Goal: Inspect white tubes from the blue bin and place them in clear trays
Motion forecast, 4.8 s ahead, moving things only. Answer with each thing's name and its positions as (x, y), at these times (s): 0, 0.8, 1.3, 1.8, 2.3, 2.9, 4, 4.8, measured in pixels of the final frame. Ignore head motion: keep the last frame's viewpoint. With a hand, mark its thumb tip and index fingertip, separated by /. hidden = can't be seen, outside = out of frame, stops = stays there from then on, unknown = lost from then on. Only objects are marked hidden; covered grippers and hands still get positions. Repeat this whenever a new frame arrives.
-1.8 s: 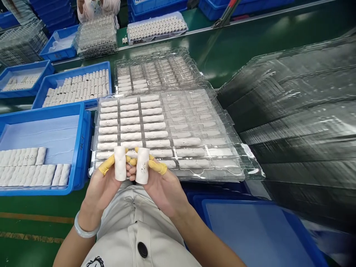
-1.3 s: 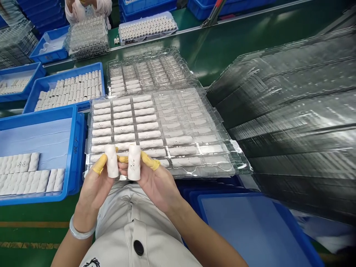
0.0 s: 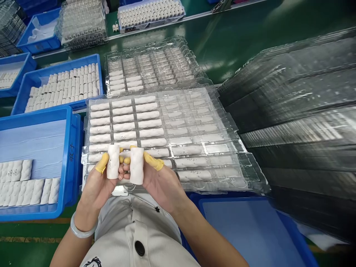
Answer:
white tube: (113, 162) (114, 168) (115, 167) (119, 168) (116, 165) (130, 167) (241, 161) hidden
white tube: (137, 165) (137, 171) (138, 170) (144, 170) (140, 168) (151, 165) (319, 192) hidden
left hand: (108, 154)/(121, 153) (111, 157)/(127, 160) (111, 154)/(127, 158) (115, 157)/(132, 162) (112, 157)/(123, 156) (121, 160)/(129, 155) (230, 170)/(244, 171) (54, 178)/(53, 172)
right hand: (142, 151)/(127, 157) (142, 154)/(128, 156) (142, 155)/(129, 155) (146, 157)/(136, 160) (146, 155)/(133, 155) (153, 162)/(146, 152) (271, 185)/(264, 167) unknown

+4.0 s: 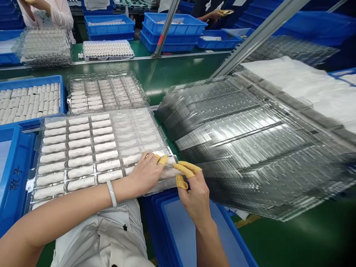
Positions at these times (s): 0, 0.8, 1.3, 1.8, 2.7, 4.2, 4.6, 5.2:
white tube: (165, 161) hidden hidden hidden (144, 162) stops
white tube: (171, 172) hidden hidden hidden (146, 172) stops
white tube: outside outside outside outside (52, 196) (64, 188) (71, 181) (73, 180)
white tube: hidden hidden outside outside (18, 193) (32, 193) (51, 185) (52, 185)
left hand: (158, 168)/(167, 168) outside outside outside (47, 197)/(46, 176) (50, 180)/(60, 179) (55, 182)/(73, 173) (55, 182)/(73, 172)

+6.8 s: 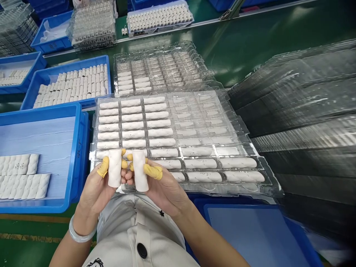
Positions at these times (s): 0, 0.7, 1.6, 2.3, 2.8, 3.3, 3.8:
white tube: (140, 171) (139, 173) (142, 175) (139, 176) (145, 178) (149, 174) (217, 145)
white tube: (115, 168) (115, 168) (118, 169) (116, 169) (118, 173) (136, 167) (203, 135)
left hand: (112, 156)/(126, 155) (111, 155)/(126, 160) (114, 155)/(129, 162) (113, 157)/(124, 157) (116, 158)/(132, 162) (131, 158)/(130, 148) (119, 162)/(122, 154)
right hand: (142, 164)/(131, 165) (147, 155)/(127, 165) (147, 156)/(127, 162) (143, 158)/(129, 159) (139, 164)/(137, 172) (132, 173)/(135, 157) (203, 142)/(197, 129)

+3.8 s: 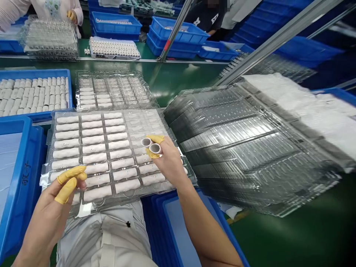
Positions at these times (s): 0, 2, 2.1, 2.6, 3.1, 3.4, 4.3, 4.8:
white tube: (155, 151) hidden (142, 149) stops
white tube: hidden outside outside (74, 188) (77, 196) (79, 195) (81, 199) (91, 181)
white tube: hidden outside outside (61, 186) (60, 196) (61, 197) (62, 204) (76, 186)
left hand: (76, 178)/(80, 170) outside outside (71, 200)/(67, 171) (70, 198)/(72, 176) (71, 198)/(72, 177) (71, 190)/(78, 178) (69, 182)/(81, 173)
right hand: (147, 149)/(143, 140) (114, 162)/(112, 154) (108, 167)/(101, 156) (74, 195)/(69, 185) (81, 195)/(70, 185) (81, 197)/(72, 184) (79, 192)/(78, 186) (92, 166)/(89, 174)

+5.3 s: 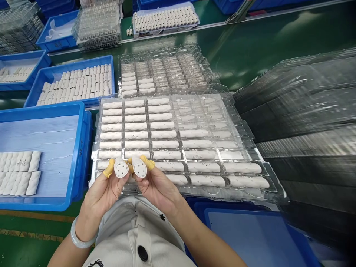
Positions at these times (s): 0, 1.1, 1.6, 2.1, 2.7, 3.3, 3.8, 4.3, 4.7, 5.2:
white tube: (139, 167) (133, 184) (133, 189) (143, 185) (144, 173) (148, 174) (143, 186) (147, 184) (138, 175) (152, 187)
white tube: (121, 168) (112, 180) (112, 183) (117, 179) (120, 168) (122, 170) (120, 175) (119, 176) (121, 174) (124, 176)
left hand: (113, 162)/(123, 158) (107, 164)/(120, 160) (110, 167)/(120, 164) (114, 162)/(131, 166) (114, 156)/(130, 157) (119, 154)/(131, 155) (117, 158)/(134, 162) (122, 166)/(130, 172) (118, 161)/(126, 158) (115, 158)/(135, 163)
right hand: (137, 153)/(133, 160) (136, 162)/(121, 161) (138, 167)/(123, 159) (138, 171)/(132, 175) (148, 152)/(132, 152) (147, 158)/(136, 161) (143, 162)/(134, 177) (151, 155)/(130, 164) (118, 183)/(128, 157) (153, 162)/(135, 158)

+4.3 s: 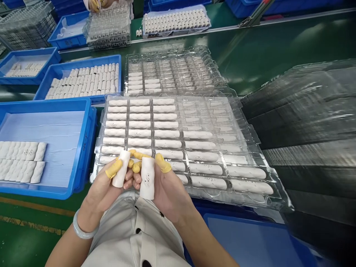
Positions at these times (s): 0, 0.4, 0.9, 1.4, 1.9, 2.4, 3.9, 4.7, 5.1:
white tube: (147, 178) (139, 170) (153, 182) (175, 199) (151, 175) (142, 161) (198, 123) (187, 115) (191, 117)
white tube: (121, 168) (123, 167) (126, 170) (132, 180) (123, 168) (118, 159) hidden hidden hidden
white tube: (38, 172) (38, 172) (38, 172) (38, 172) (38, 172) (38, 172) hidden (42, 171) (45, 167)
white tube: (29, 171) (29, 171) (29, 171) (29, 171) (29, 171) (29, 171) hidden (29, 166) (29, 164)
left hand: (125, 159)/(132, 165) (121, 155)/(129, 153) (118, 152)/(137, 157) (123, 159)/(147, 170) (119, 151)/(136, 153) (114, 143)/(132, 147) (114, 148)/(118, 144) (41, 167)/(35, 168) (50, 171)/(41, 168)
right hand: (154, 150)/(132, 158) (120, 176)/(131, 152) (155, 157)/(137, 154) (177, 171)/(155, 177) (165, 148)/(141, 151) (147, 145)/(136, 141) (201, 127)/(189, 123) (191, 125)/(189, 121) (186, 121)/(189, 123)

